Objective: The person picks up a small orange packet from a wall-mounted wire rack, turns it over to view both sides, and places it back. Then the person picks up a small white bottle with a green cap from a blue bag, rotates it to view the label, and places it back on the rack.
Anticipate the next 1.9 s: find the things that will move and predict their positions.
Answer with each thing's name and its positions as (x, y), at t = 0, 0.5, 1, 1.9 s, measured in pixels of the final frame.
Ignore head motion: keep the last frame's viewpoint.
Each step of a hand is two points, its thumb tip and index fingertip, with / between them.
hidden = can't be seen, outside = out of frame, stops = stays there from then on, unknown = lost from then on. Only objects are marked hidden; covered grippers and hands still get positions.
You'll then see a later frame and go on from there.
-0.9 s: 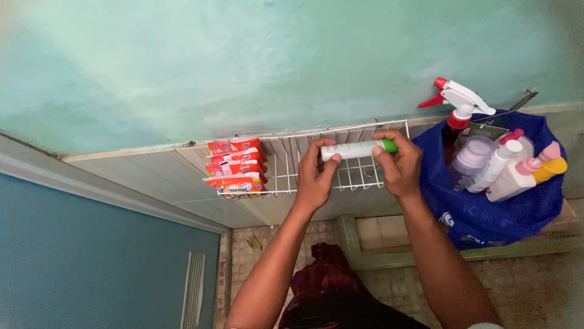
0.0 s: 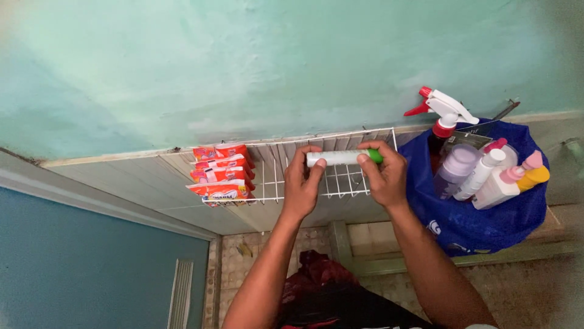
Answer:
left hand: (323, 161)/(322, 153) (325, 168)/(322, 148) stops
right hand: (361, 156)/(358, 150) (360, 163)/(360, 149) (355, 166)/(362, 152) (350, 164)/(361, 153)

